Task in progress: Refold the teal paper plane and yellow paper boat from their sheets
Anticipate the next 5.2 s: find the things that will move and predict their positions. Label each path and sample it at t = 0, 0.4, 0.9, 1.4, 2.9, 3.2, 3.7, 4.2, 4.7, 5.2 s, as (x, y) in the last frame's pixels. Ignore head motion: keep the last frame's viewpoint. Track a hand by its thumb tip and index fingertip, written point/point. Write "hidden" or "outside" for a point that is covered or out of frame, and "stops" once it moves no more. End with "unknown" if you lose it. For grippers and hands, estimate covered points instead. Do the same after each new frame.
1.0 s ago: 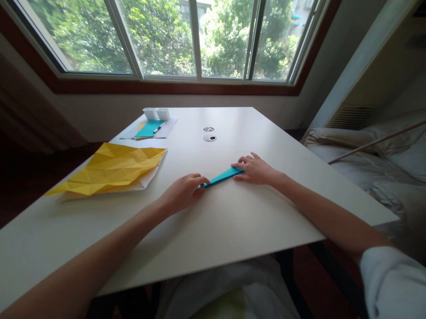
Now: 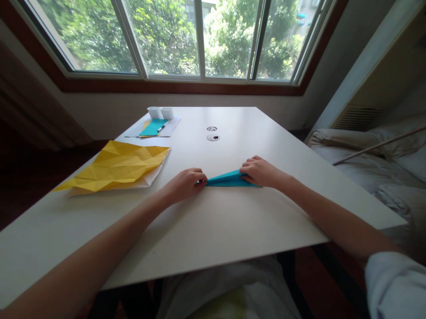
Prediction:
teal paper plane: (231, 179) (222, 184) (225, 184) (233, 182) (214, 155) (220, 155) (230, 155) (234, 157) (244, 155) (252, 147)
left hand: (205, 182)/(208, 185) (218, 183)/(218, 186) (206, 185)/(208, 188) (186, 188)/(188, 191) (188, 163)/(194, 164) (195, 158)/(204, 167) (200, 166)/(198, 162) (204, 171)/(200, 170) (209, 173)/(205, 174) (212, 176)/(211, 170)
right hand: (242, 177)/(244, 178) (226, 182)/(227, 183) (233, 181)/(234, 182) (250, 181)/(251, 179) (250, 157)/(250, 158) (242, 155)/(241, 162) (247, 159)/(251, 155) (249, 162)/(251, 157) (243, 156)/(246, 155) (241, 160)/(246, 158)

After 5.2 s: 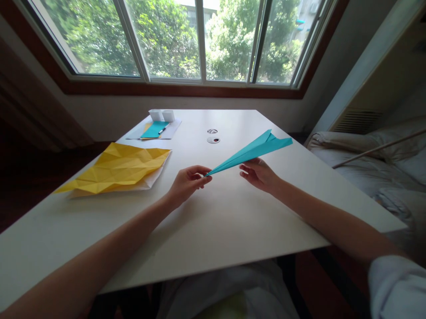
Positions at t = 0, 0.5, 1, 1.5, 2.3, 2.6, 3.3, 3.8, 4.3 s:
teal paper plane: (252, 152) (254, 138) (255, 138) (259, 139) stops
creased yellow paper sheet: (120, 168) (120, 168) (120, 168) (120, 168) (120, 168) (114, 166) (117, 163) (199, 165) (219, 181)
left hand: (213, 179)/(211, 173) (209, 178)/(209, 176) (202, 175)/(203, 174) (203, 177)/(204, 177) (184, 169)/(185, 171) (161, 162)/(156, 161) (154, 168)/(148, 173) (200, 185)/(203, 187) (217, 205)/(225, 198)
right hand: (241, 164)/(246, 161) (257, 146)/(257, 148) (265, 141)/(263, 139) (268, 142)/(266, 140) (245, 173)/(240, 175) (242, 173)/(237, 175) (243, 173)/(238, 176) (248, 165)/(242, 166) (237, 188)/(227, 184)

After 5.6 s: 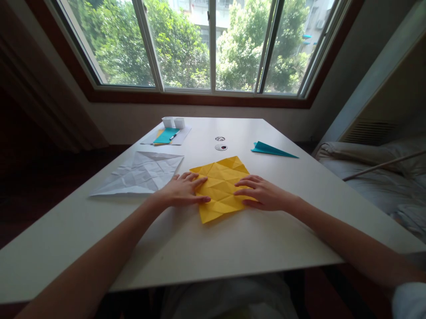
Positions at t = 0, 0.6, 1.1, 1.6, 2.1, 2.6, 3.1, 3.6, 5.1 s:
creased yellow paper sheet: (222, 185) (226, 181) (223, 183) (229, 180) (231, 180) (233, 191) (234, 194) (235, 198) (228, 198)
left hand: (208, 198)/(208, 178) (210, 190)/(210, 191) (203, 177)/(197, 164) (205, 177)/(203, 170) (206, 180)/(203, 174) (202, 182)/(204, 182) (202, 186)/(210, 189) (226, 197)/(226, 196) (204, 209)/(199, 180)
right hand: (244, 203)/(235, 196) (250, 190)/(246, 184) (251, 188)/(245, 182) (252, 179)/(251, 168) (254, 179)/(255, 178) (257, 180)/(254, 180) (257, 182)/(254, 183) (245, 193)/(237, 188) (260, 222)/(248, 182)

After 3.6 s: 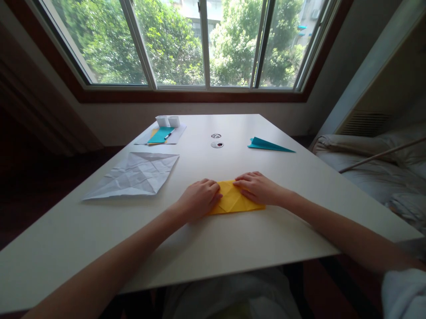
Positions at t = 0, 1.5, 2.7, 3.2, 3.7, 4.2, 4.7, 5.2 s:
left hand: (221, 195)/(221, 194) (199, 209)/(193, 179) (197, 199)/(203, 184) (215, 199)/(217, 197) (232, 207)/(228, 188) (227, 211)/(218, 182) (207, 215)/(198, 187) (203, 215)/(197, 183)
right hand: (241, 190)/(232, 185) (256, 219)/(244, 178) (258, 193)/(245, 188) (243, 196)/(236, 194) (231, 210)/(225, 190) (233, 210)/(231, 182) (251, 208)/(247, 179) (258, 216)/(245, 179)

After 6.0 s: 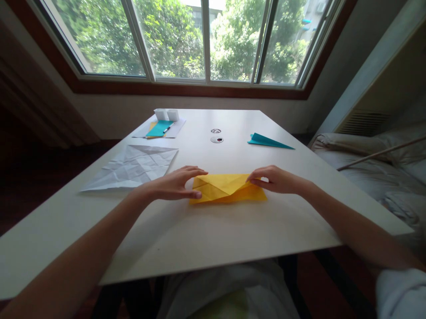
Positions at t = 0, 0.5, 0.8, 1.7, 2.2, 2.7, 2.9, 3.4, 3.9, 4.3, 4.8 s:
left hand: (202, 195)/(208, 174) (207, 186)/(203, 171) (205, 193)/(211, 183) (204, 172)/(204, 166) (204, 184)/(207, 177) (196, 183)/(199, 183) (197, 181)/(198, 181) (197, 178)/(202, 179) (196, 181)/(201, 184) (210, 190)/(222, 190) (230, 201)/(225, 185)
right hand: (253, 183)/(247, 186) (256, 170)/(250, 159) (256, 183)/(244, 177) (252, 180)/(249, 158) (252, 180)/(252, 178) (254, 182)/(249, 177) (255, 181)/(251, 178) (256, 173)/(252, 175) (259, 174)/(251, 179) (247, 183)/(243, 183) (233, 200)/(231, 185)

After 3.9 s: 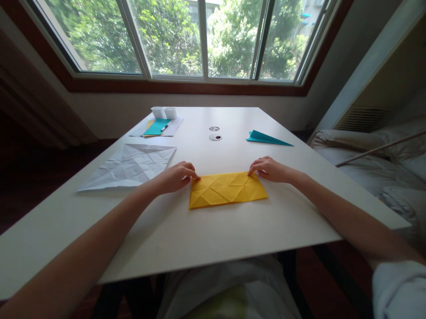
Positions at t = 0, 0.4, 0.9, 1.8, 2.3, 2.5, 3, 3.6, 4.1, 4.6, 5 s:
creased yellow paper sheet: (226, 190) (229, 189) (226, 187) (225, 189) (224, 189) (223, 189) (223, 186) (221, 183) (220, 186) (222, 182) (224, 186)
left hand: (193, 179)/(199, 182) (208, 187)/(220, 187) (229, 198)/(223, 182) (225, 204)/(224, 175) (215, 204)/(211, 174) (199, 209)/(198, 175) (190, 205)/(191, 172) (188, 199)/(190, 169) (191, 187)/(191, 168) stops
right hand: (257, 171)/(249, 177) (245, 180)/(241, 180) (231, 198)/(229, 182) (232, 204)/(224, 174) (240, 205)/(233, 173) (252, 204)/(244, 171) (264, 204)/(247, 164) (257, 191)/(242, 175) (252, 177)/(247, 179) (255, 169)/(253, 159) (256, 180)/(252, 168)

